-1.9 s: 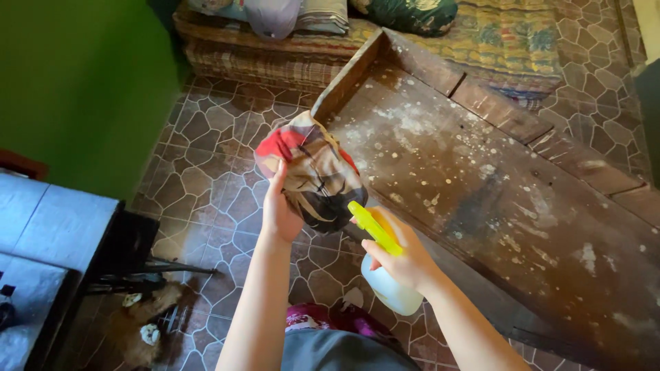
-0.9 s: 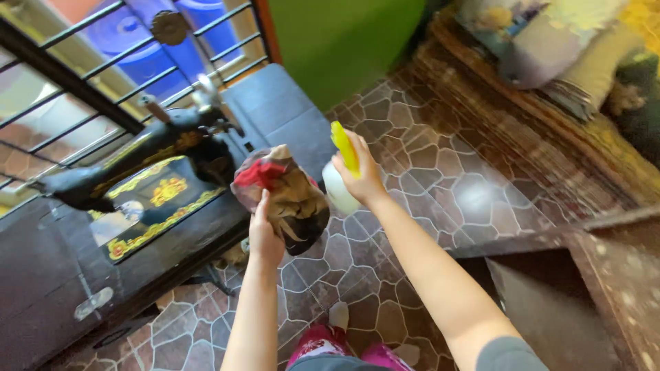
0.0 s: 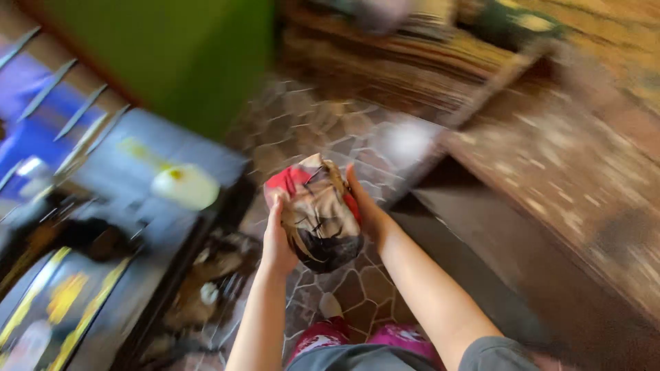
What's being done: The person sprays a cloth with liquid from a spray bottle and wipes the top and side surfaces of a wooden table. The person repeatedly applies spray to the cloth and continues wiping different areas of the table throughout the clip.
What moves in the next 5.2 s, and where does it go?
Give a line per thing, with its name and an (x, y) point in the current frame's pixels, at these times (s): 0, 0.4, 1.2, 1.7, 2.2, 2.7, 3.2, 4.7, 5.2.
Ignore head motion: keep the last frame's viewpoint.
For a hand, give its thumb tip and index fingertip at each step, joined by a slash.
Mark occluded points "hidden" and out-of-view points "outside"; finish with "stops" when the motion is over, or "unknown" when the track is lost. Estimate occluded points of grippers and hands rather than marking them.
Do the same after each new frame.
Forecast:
red, beige and black patterned cloth: (316, 211) (561, 243) outside (649, 305) (543, 217) (624, 277) (465, 157) (569, 178) (506, 138)
left hand: (278, 201)/(299, 194) (520, 205)/(516, 195) (502, 203)/(465, 189) (497, 207)/(460, 194) (461, 201)/(458, 191) (454, 237)/(450, 224) (441, 253)/(436, 236) (509, 193)/(463, 177) (509, 193)/(463, 173)
right hand: (351, 167)/(312, 181) (610, 254)/(576, 233) outside (612, 325)/(609, 300) (526, 234)/(515, 220) (600, 295)/(580, 274) (442, 169)/(439, 162) (570, 207)/(553, 179) (499, 152)/(486, 137)

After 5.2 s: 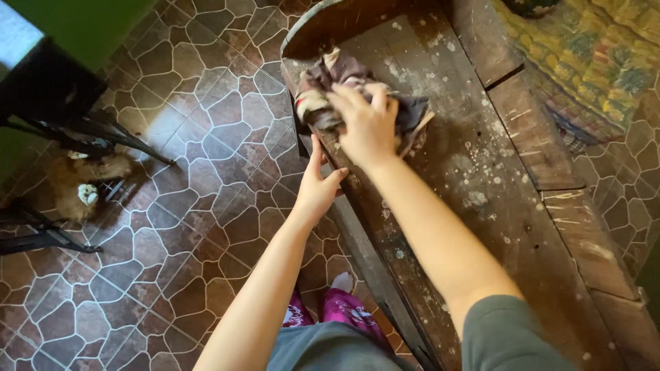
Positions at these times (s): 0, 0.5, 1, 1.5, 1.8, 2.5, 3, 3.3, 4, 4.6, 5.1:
red, beige and black patterned cloth: (359, 105) (426, 144) (469, 118) (495, 284) (450, 194) (451, 320) (503, 267) (583, 370) (535, 340) (491, 355) outside
left hand: (345, 170)/(311, 133) (340, 164)/(308, 129) (338, 164)/(308, 129) (338, 158)/(310, 123) (328, 154)/(303, 127) (320, 150)/(302, 129) (330, 181)/(321, 167) (331, 180)/(324, 168) (330, 179)/(321, 168) (338, 214)/(329, 200) (348, 244)/(338, 222)
right hand: (349, 119)/(335, 96) (409, 164)/(413, 138) (445, 131)/(453, 111) (490, 295)/(505, 270) (424, 205)/(432, 188) (446, 342)/(442, 323) (488, 271)/(494, 254) (562, 360)/(579, 349) (522, 332)/(529, 330) (475, 363)/(485, 341) outside

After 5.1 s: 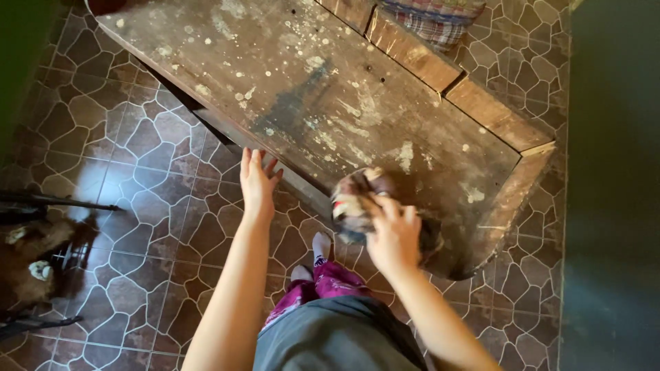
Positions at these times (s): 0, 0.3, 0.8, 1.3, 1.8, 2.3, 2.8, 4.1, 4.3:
red, beige and black patterned cloth: (379, 211) (451, 161) (448, 181) (439, 191) (470, 157) (486, 156) (458, 200) (383, 160) (451, 200)
left hand: (255, 153)/(247, 147) (235, 165)/(230, 156) (283, 164)/(273, 148) (469, 204)/(467, 171) (491, 166)/(502, 149) (509, 166)/(520, 147) (482, 205)/(493, 189) (412, 153)/(398, 133) (468, 196)/(468, 175)
right hand: (375, 227)/(374, 206) (429, 166)/(449, 156) (426, 170)/(457, 161) (503, 157)/(510, 143) (535, 134)/(560, 114) (548, 125)/(556, 118) (545, 125)/(555, 115) (554, 130)/(566, 115) (553, 130)/(561, 119)

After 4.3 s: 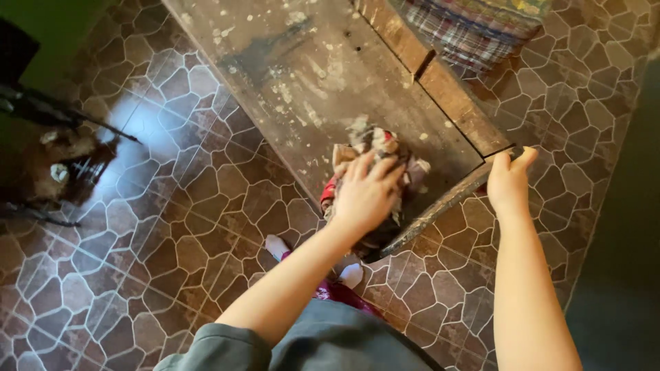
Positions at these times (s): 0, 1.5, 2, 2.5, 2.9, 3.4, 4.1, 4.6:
red, beige and black patterned cloth: (371, 183) (299, 80) (283, 89) (318, 98) (279, 18) (267, 4) (310, 85) (251, 30)
left hand: (388, 184)/(394, 163) (304, 64)/(304, 47) (284, 72)/(289, 62) (324, 104)/(335, 87) (290, 6)/outside outside (328, 90)/(337, 74) (262, 19)/outside
right hand: (505, 152)/(520, 146) (415, 34)/(423, 41) (411, 29)/(420, 29) (415, 30)/(424, 34) (415, 36)/(425, 40) (416, 39)/(426, 44) stops

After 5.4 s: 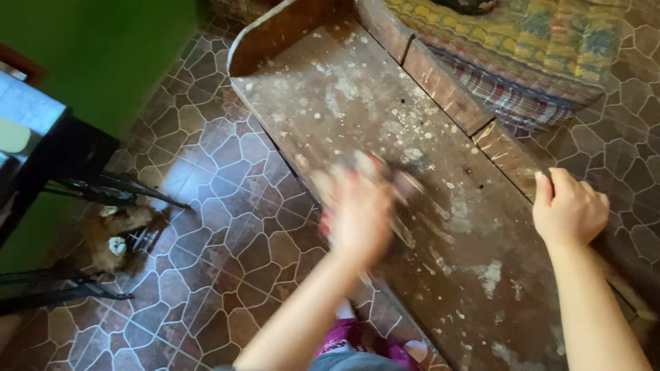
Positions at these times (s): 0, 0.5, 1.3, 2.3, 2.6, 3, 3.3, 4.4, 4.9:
red, beige and black patterned cloth: (363, 206) (288, 132) (370, 198) (534, 341) (379, 231) (424, 254) (331, 170) (221, 225) (110, 221)
left hand: (371, 201)/(376, 186) (303, 125)/(302, 110) (389, 183)/(387, 167) (562, 359)/(577, 343) (388, 225)/(393, 210) (440, 263)/(451, 247) (341, 158)/(348, 144) (225, 208)/(220, 188) (73, 217)/(35, 187)
right hand: (544, 180)/(551, 186) (542, 180)/(549, 182) (540, 178)/(547, 173) (536, 174)/(541, 152) (539, 175)/(547, 154) (547, 179)/(557, 161) (567, 173)/(565, 173) (250, 164)/(262, 146) (148, 181)/(145, 173)

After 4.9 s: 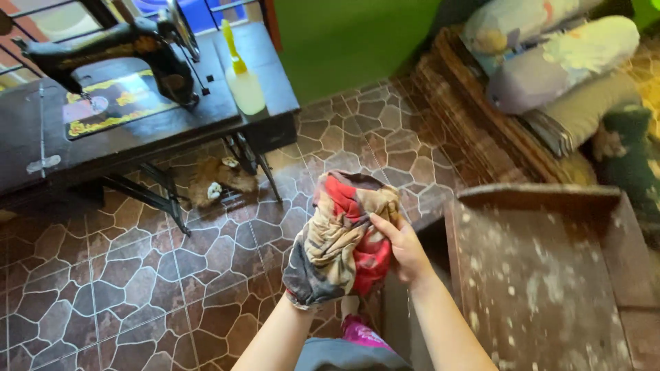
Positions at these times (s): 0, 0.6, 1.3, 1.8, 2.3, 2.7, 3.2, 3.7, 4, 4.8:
red, beige and black patterned cloth: (342, 237) (247, 161) (240, 117) (265, 104) (256, 103) (243, 97) (236, 131) (287, 157) (337, 216) outside
white spray bottle with yellow nozzle: (242, 82) (242, 82) (287, 124) (306, 167) (292, 145) (290, 142) (261, 84) (254, 70) (254, 70) hidden
left hand: (350, 236)/(344, 195) (223, 155)/(245, 148) (219, 108)/(245, 106) (247, 92)/(273, 96) (235, 89)/(259, 93) (222, 85)/(246, 89) (215, 121)/(239, 123) (270, 134)/(289, 143) (336, 193)/(347, 196) (382, 340)/(383, 339)
right hand: (374, 218)/(368, 204) (279, 116)/(302, 81) (281, 117)/(267, 94) (297, 152)/(287, 138) (282, 136)/(271, 115) (280, 135)/(270, 123) (258, 83)/(268, 55) (306, 149)/(303, 155) (355, 220)/(343, 213) outside

